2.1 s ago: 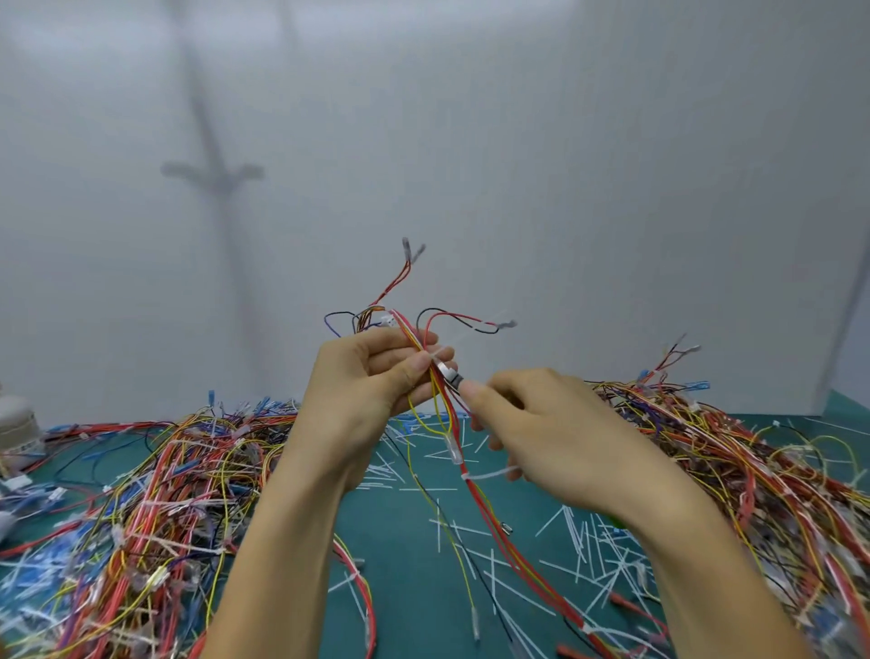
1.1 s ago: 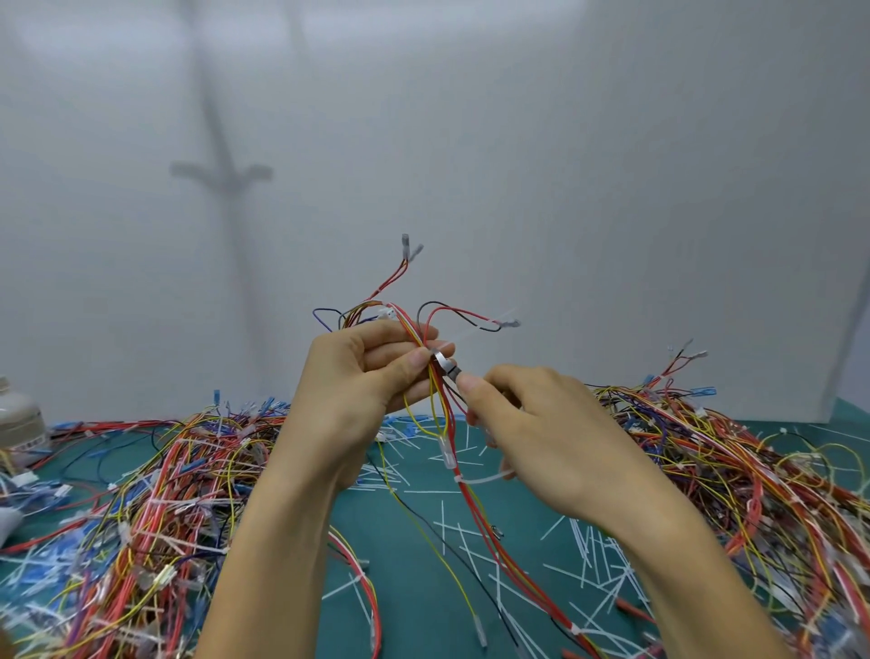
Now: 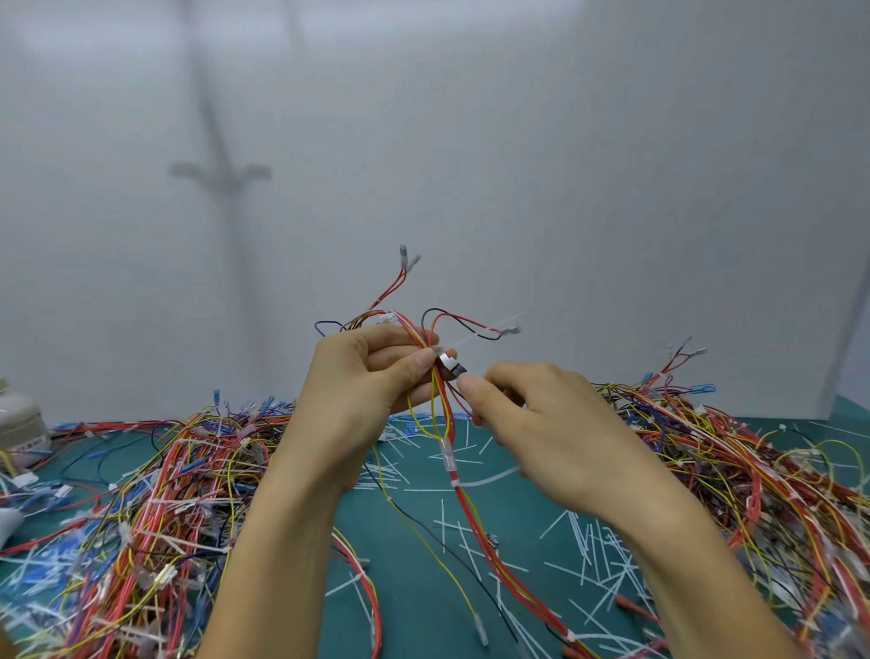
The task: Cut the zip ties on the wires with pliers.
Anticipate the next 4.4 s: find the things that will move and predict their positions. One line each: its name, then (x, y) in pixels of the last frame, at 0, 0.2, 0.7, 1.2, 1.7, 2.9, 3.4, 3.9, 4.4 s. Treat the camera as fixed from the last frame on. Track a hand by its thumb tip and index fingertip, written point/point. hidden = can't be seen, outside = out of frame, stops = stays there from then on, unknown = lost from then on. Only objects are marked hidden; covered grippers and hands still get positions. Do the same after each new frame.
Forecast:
green-handled cutting pliers: (459, 375) (460, 376) (504, 387) (535, 353) (526, 410) (503, 424) (507, 383) (555, 352) (529, 439)
multicolored wire harness: (442, 394) (442, 394) (422, 380) (436, 349) (408, 329) (404, 321) (407, 325) (469, 319) (397, 291)
left hand: (430, 354)/(438, 341) (431, 356)/(439, 346) (404, 327)/(409, 334) (453, 336)/(436, 311) (440, 369)/(362, 259) (434, 363)/(357, 266) (423, 330)/(424, 320) (497, 417)/(473, 307) (447, 359)/(376, 272)
right hand: (458, 365)/(490, 423) (458, 366)/(493, 423) (433, 408)/(457, 402) (469, 364)/(481, 358) (495, 327)/(487, 412) (467, 364)/(480, 436) (448, 395)/(463, 395) (491, 345)/(500, 353) (485, 370)/(493, 445)

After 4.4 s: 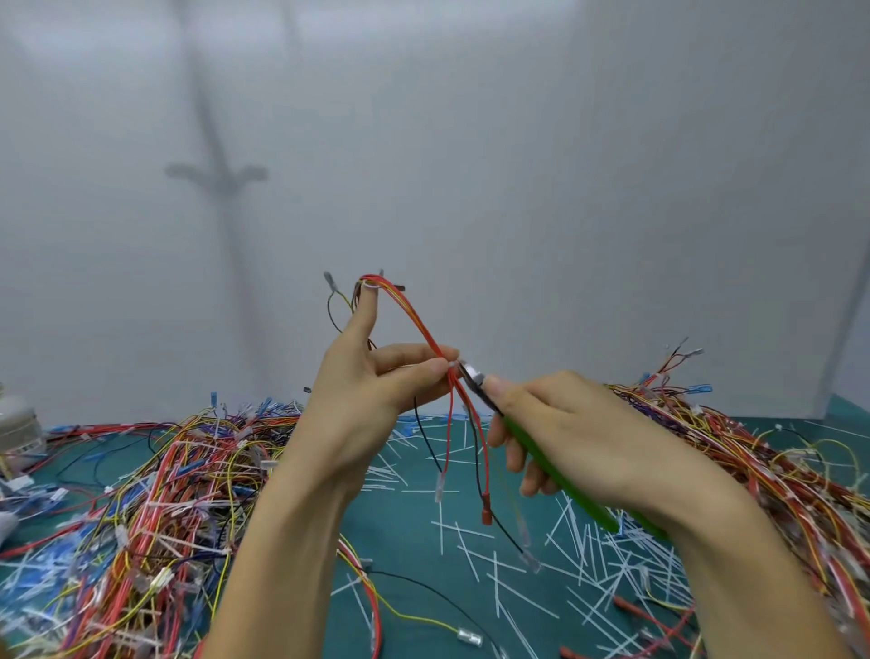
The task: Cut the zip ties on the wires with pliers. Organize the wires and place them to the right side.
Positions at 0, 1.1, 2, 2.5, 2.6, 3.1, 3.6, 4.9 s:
green-handled cutting pliers: (525, 440) (503, 439) (558, 526) (509, 537) stops
multicolored wire harness: (394, 292) (385, 295) (369, 353) (465, 359) (500, 370) (545, 333) (435, 437) (532, 366)
left hand: (444, 360)/(372, 273) (431, 359)/(366, 271) (351, 313)/(384, 319) (449, 366)/(488, 354) (466, 394)/(504, 385) (484, 430)/(516, 420) (410, 325)/(456, 348) (396, 339)/(405, 310)
right hand: (482, 371)/(490, 446) (459, 370)/(479, 446) (466, 496)/(490, 481) (513, 339)/(450, 381) (502, 345)/(463, 380) (539, 330)/(536, 302) (451, 504)/(447, 469) (532, 321)/(515, 306)

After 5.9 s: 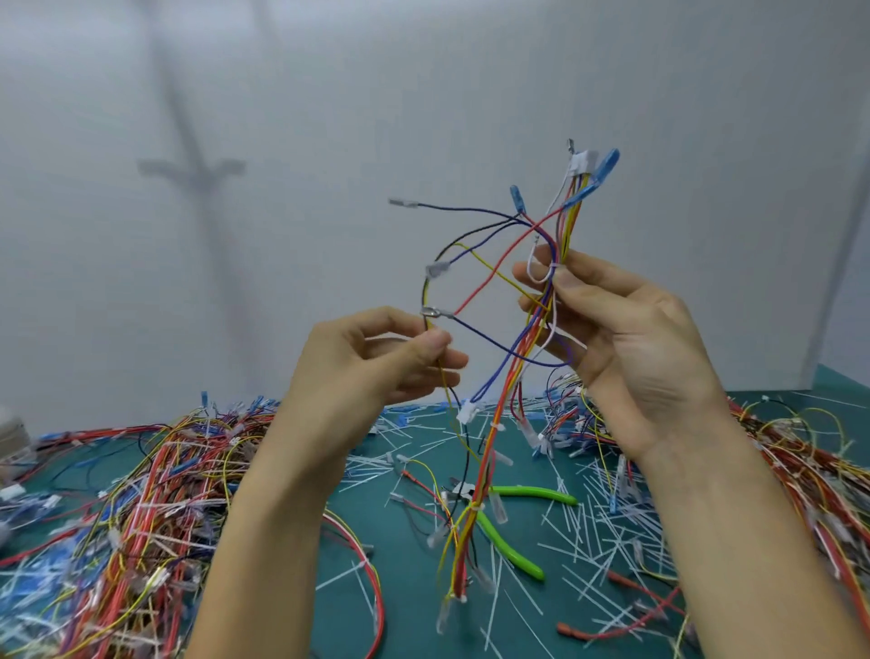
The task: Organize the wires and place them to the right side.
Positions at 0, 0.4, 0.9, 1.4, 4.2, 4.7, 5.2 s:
multicolored wire harness: (534, 326) (517, 322) (436, 302) (418, 297) (358, 316) (395, 303) (437, 288)
left hand: (443, 332)/(444, 344) (502, 379)/(500, 365) (444, 323)/(447, 313) (425, 308)/(423, 298) unknown
right hand: (549, 276)/(531, 259) (563, 259)/(541, 267) (468, 349)/(456, 326) (467, 336)/(456, 330) (480, 398)/(468, 397) (498, 329)/(460, 356) (497, 282)/(473, 331)

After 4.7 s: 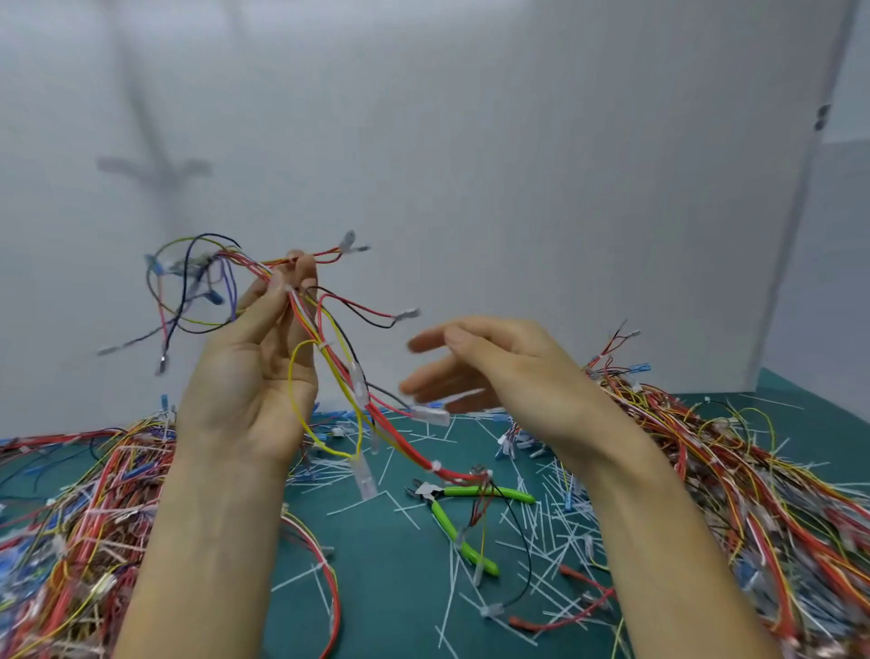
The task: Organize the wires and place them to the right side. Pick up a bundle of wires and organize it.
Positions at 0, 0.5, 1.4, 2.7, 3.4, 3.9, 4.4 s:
multicolored wire harness: (353, 305) (393, 291) (571, 382) (609, 407) stops
multicolored wire harness: hidden hidden hidden hidden hidden (177, 436) (163, 351)
red and yellow wire harness: (321, 557) (321, 557) (321, 557) (321, 557) (305, 512) (331, 503) (256, 534)
right hand: (451, 331)/(414, 357) (438, 285)/(418, 332) (602, 366)/(624, 346) (427, 341)/(424, 356) (332, 535)/(334, 529) (351, 521)/(368, 526) (262, 570)/(273, 529)

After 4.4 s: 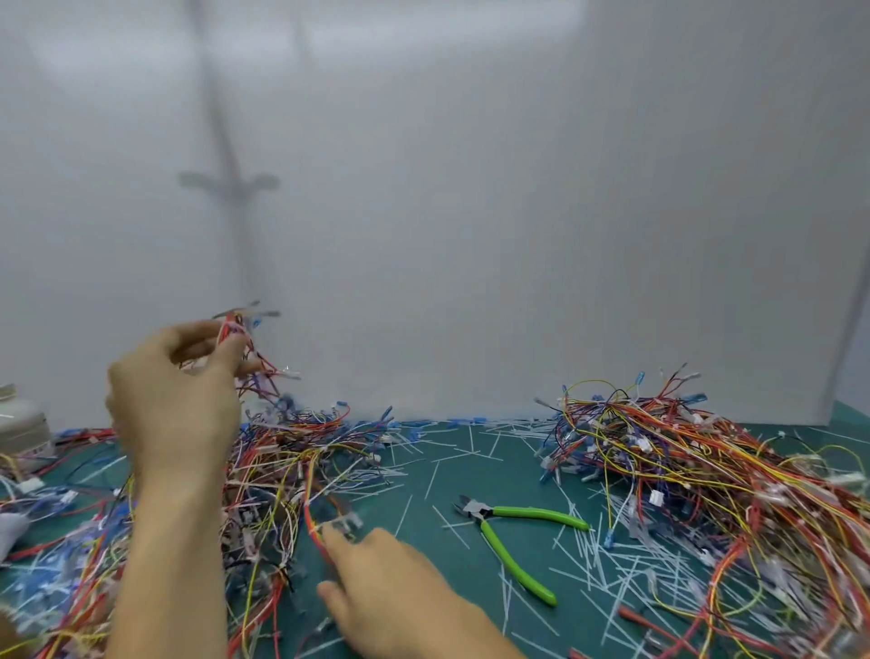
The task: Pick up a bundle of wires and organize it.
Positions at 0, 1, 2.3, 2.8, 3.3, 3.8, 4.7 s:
multicolored wire harness: (242, 356) (444, 358) (596, 329) (512, 349) (586, 287) (570, 331) (553, 315)
red and yellow wire harness: (321, 541) (371, 564) (371, 564) (371, 564) (371, 564) (371, 564) (415, 496)
left hand: (240, 327)/(235, 329) (436, 363)/(447, 338) (301, 358)/(308, 405) (346, 328)/(362, 321) (445, 458)/(445, 432) (429, 378)/(426, 389) (424, 456)/(435, 456)
right hand: (319, 577)/(328, 536) (445, 332)/(423, 364) (597, 293)/(585, 286) (507, 326)/(491, 297) (572, 288)/(552, 251) (577, 282)/(562, 267) (517, 314)/(535, 313)

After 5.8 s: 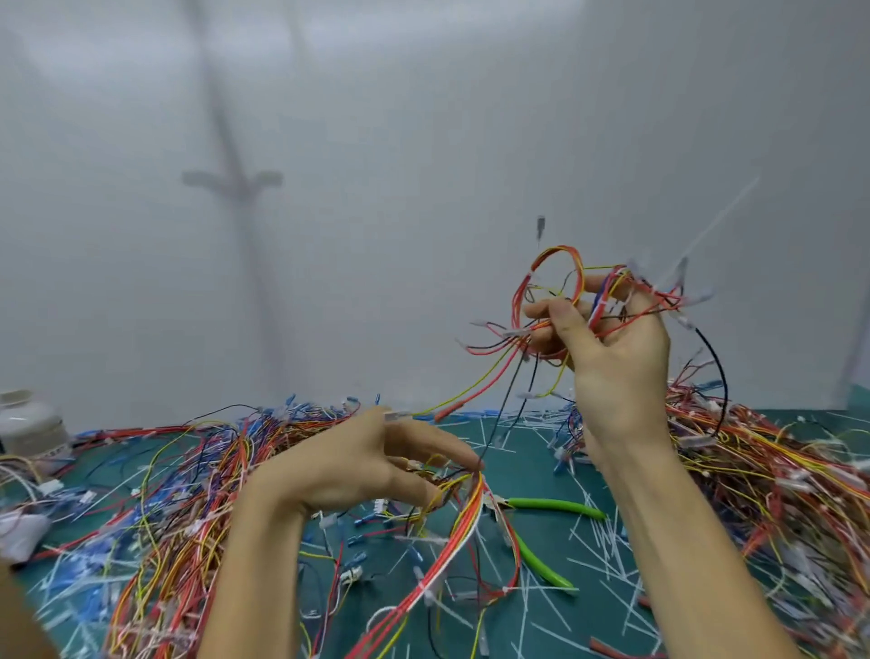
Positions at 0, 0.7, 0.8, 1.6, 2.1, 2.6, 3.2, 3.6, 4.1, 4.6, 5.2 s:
multicolored wire harness: (578, 299) (501, 324) (528, 305) (619, 268) (573, 288) (515, 350) (534, 367) (514, 382) (467, 391) (459, 392) (535, 384)
red and yellow wire harness: (469, 505) (472, 497) (463, 522) (417, 540) (320, 519) (291, 514) (420, 569) stops
left hand: (439, 492)/(478, 457) (458, 433)/(462, 437) (441, 471)/(465, 464) (499, 455)/(509, 448) (369, 448)/(361, 424) (364, 441)/(367, 430) (445, 415)/(494, 379) (416, 331)/(442, 349) (444, 313)/(460, 310) (426, 330)/(375, 311) (467, 320)/(456, 290)
right hand: (554, 298)/(576, 281) (480, 324)/(495, 306) (505, 306)/(519, 290) (591, 265)/(613, 237) (543, 293)/(556, 266) (476, 377)/(482, 354) (520, 322)/(486, 338) (498, 358)/(468, 361) (478, 406)/(471, 419) (542, 345)/(543, 420) (514, 340)/(517, 344)

